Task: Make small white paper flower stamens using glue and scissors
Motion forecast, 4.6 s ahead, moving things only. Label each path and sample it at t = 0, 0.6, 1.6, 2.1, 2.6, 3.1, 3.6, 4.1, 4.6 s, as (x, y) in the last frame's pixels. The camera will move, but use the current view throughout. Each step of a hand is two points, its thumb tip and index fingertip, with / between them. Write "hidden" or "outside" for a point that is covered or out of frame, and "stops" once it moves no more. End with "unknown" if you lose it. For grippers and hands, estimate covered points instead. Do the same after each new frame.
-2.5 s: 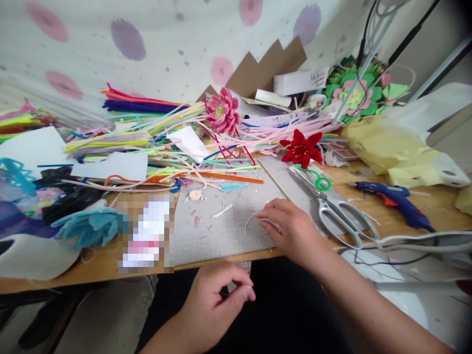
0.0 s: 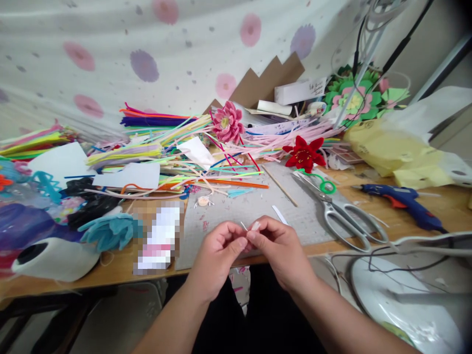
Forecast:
flat white paper strip: (280, 215) (280, 215) (290, 237) (281, 251) (270, 270) (257, 274) (266, 327) (261, 273) (236, 277)
small white stamen bundle: (249, 227) (242, 213) stops
left hand: (247, 237)/(246, 240) (232, 212)/(236, 213) (230, 211)/(236, 209) (250, 252)/(261, 243) (247, 260)/(255, 254) (229, 249)/(229, 230) (230, 286)/(246, 284) (227, 282)/(239, 275) (247, 276)/(245, 293)
right hand: (245, 234)/(252, 238) (294, 222)/(291, 218) (301, 255)/(289, 241) (301, 242)/(295, 244) (290, 264)/(287, 271) (271, 267)/(265, 274) (290, 300)/(280, 307) (286, 283)/(277, 282) (252, 273)/(250, 278)

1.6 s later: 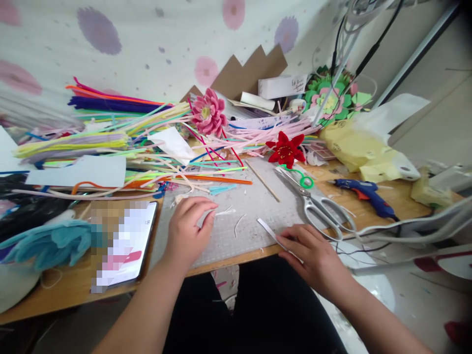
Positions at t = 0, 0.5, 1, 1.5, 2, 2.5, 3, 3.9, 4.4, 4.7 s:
flat white paper strip: (274, 236) (267, 252) (255, 276) (241, 281) (253, 344) (245, 280) (216, 292) (200, 235) (251, 194) (251, 195)
thin curved white stem: (238, 223) (238, 223) (238, 223) (238, 223) (238, 223) (238, 223) (238, 223) (249, 206) (255, 197) (255, 199)
left hand: (212, 211)/(218, 208) (234, 254)/(245, 244) (231, 262)/(239, 254) (211, 252)/(211, 232) (213, 293)/(229, 289) (209, 290)/(222, 282) (230, 282)/(228, 300) (214, 234)/(221, 236) (250, 198)/(252, 208) (248, 201)/(250, 210)
right hand: (284, 251)/(273, 238) (284, 238)/(279, 241) (275, 263)/(272, 271) (256, 267)/(250, 275) (275, 301)/(266, 310) (271, 282)/(262, 284) (236, 279)/(235, 285) (239, 225)/(238, 230) (261, 198)/(262, 194) (264, 200)/(263, 193)

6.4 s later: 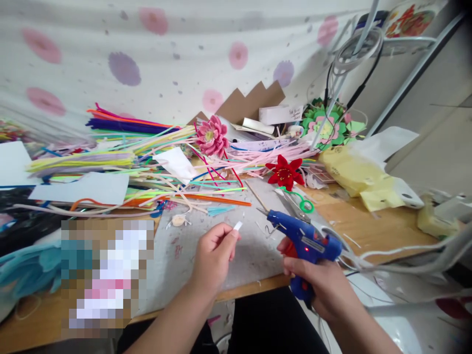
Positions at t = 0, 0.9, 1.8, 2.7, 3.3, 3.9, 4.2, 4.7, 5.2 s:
thin curved white stem: (259, 226) hidden hidden hidden hidden hidden (258, 225) (246, 231) (248, 235)
blue hot glue gun: (306, 241) (292, 265) (293, 264) (363, 206) (365, 212) (367, 217) stops
left hand: (235, 230)/(239, 242) (240, 234)/(246, 237) (240, 233)/(245, 240) (239, 226)/(240, 232) (237, 227)/(239, 232) (234, 226)/(237, 232) (234, 227)/(238, 234) (236, 233)/(240, 243) (242, 234)/(244, 243)
right hand: (282, 257)/(283, 247) (277, 272)/(282, 280) (282, 271)/(292, 279) (356, 218)/(356, 212) unknown

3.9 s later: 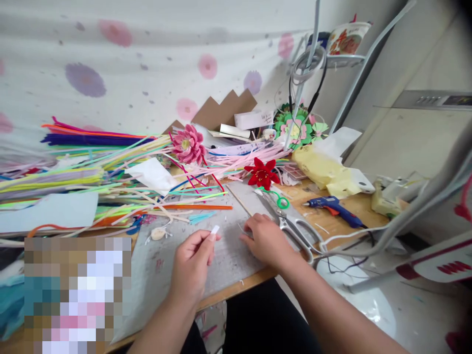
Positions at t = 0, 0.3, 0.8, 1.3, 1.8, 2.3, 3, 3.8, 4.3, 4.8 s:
flat white paper strip: (215, 230) (215, 231) (218, 235) (221, 238) (220, 239) (223, 238) (222, 240) (226, 246) stops
thin curved white stem: hidden (239, 228) (225, 236) (226, 240) (227, 242) (227, 243) (229, 249) (231, 256) (228, 253) hidden
left hand: (213, 233)/(217, 238) (213, 234)/(218, 239) (216, 239)/(220, 248) (222, 238)/(224, 247) (224, 241)/(226, 249) (223, 239)/(226, 247) (222, 240)/(226, 250) (224, 248)/(226, 260) stops
right hand: (244, 234)/(245, 232) (246, 229)/(243, 233) (231, 240)/(232, 237) (233, 244)/(232, 241) (232, 245)/(230, 240) (233, 244)/(231, 240) (233, 244)/(222, 242) (229, 242)/(226, 244) stops

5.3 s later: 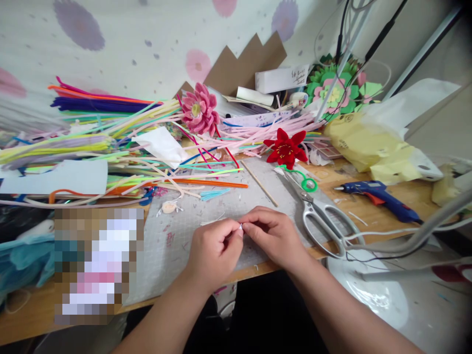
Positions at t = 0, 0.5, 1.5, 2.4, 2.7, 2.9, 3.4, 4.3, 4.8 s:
flat white paper strip: (240, 226) (239, 225) (244, 230) (243, 224) (242, 225) (243, 226) (239, 222) (225, 209) (224, 217)
thin curved white stem: hidden hidden hidden hidden hidden hidden (244, 226) (231, 217) hidden
large silver scissors: (312, 206) (312, 206) (312, 206) (312, 206) (312, 206) (312, 206) (312, 206) (324, 252) (301, 272)
left hand: (238, 229)/(240, 243) (239, 228)/(242, 234) (240, 231)/(249, 236) (239, 227)/(243, 236) (239, 227)/(243, 237) (239, 228)/(243, 238) (238, 224)/(237, 239) (224, 210)/(224, 218) (226, 218)/(225, 226)
right hand: (244, 224)/(237, 227) (247, 222)/(242, 229) (244, 228)/(241, 227) (246, 222)/(243, 225) (245, 223)/(244, 226) (245, 222)/(245, 227) (263, 210)/(255, 209) (333, 266)/(312, 238) unknown

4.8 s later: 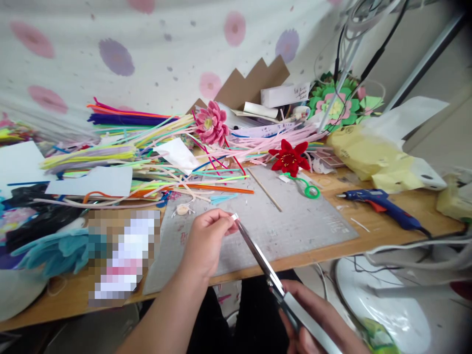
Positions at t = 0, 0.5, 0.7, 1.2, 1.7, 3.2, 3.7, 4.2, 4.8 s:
flat white paper strip: (235, 217) (240, 222) (240, 221) (224, 222) (212, 204) hidden hidden hidden hidden
large silver scissors: (304, 270) (281, 286) (280, 285) (286, 270) hidden hidden (317, 208) (314, 206) (322, 209)
thin white string piece: hidden hidden hidden hidden hidden hidden hidden (155, 211) (211, 225)
left hand: (236, 218)/(236, 225) (243, 224)/(241, 230) (242, 224)/(242, 230) (232, 211)/(231, 218) (214, 204)/(214, 210) (216, 220)/(215, 228) (175, 210)/(173, 219) (174, 211)/(173, 219) (200, 228)/(206, 235)

